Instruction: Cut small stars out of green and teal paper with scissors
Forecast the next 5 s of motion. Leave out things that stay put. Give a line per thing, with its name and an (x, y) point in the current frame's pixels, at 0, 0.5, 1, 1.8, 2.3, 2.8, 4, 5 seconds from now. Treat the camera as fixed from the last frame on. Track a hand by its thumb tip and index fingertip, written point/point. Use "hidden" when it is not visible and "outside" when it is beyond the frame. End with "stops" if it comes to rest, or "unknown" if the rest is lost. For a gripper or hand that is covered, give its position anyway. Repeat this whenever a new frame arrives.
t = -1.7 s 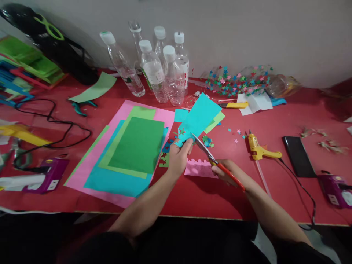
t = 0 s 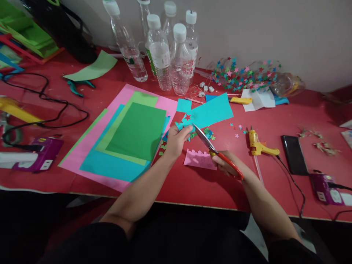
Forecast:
teal paper strip with star cutouts: (207, 113) (207, 113) (202, 103) (195, 103) (197, 105) (197, 104) (200, 104) (210, 112)
left hand: (192, 126)/(185, 134) (193, 125)/(186, 136) (192, 124)/(189, 129) (192, 125)/(191, 128) (193, 126)/(193, 129) (193, 124)/(192, 126) (196, 126)/(193, 127) (195, 123)/(189, 128)

